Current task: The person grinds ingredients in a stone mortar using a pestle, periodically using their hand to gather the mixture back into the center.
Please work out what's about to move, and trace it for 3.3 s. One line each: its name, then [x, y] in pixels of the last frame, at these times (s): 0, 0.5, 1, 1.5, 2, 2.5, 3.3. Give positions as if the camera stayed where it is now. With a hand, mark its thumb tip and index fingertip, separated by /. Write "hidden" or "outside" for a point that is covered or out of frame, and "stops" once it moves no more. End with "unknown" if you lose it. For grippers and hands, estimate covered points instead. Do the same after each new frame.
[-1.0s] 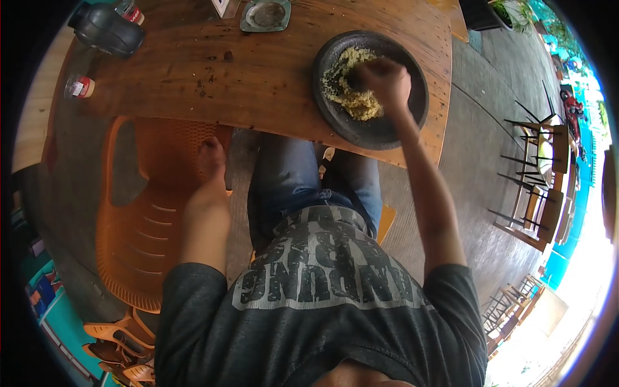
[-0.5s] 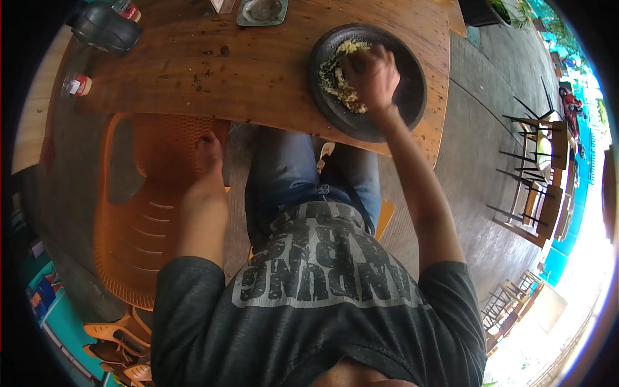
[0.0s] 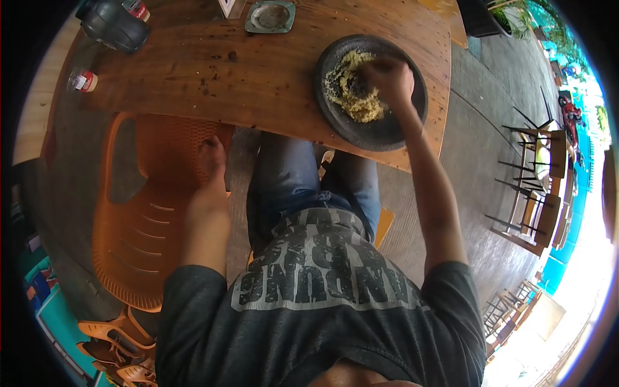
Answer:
dark stone pestle: [368, 75] [368, 70] [371, 69] [385, 69] [377, 82] [405, 113] [387, 109]
left hand: [213, 136]/[209, 145] [236, 190]/[233, 187] unknown
right hand: [363, 68]/[368, 68] [360, 66]/[366, 63] [363, 68]/[370, 63] [379, 66]/[387, 56] [371, 81]/[382, 74] [412, 104]/[413, 107] [391, 99]/[397, 103]

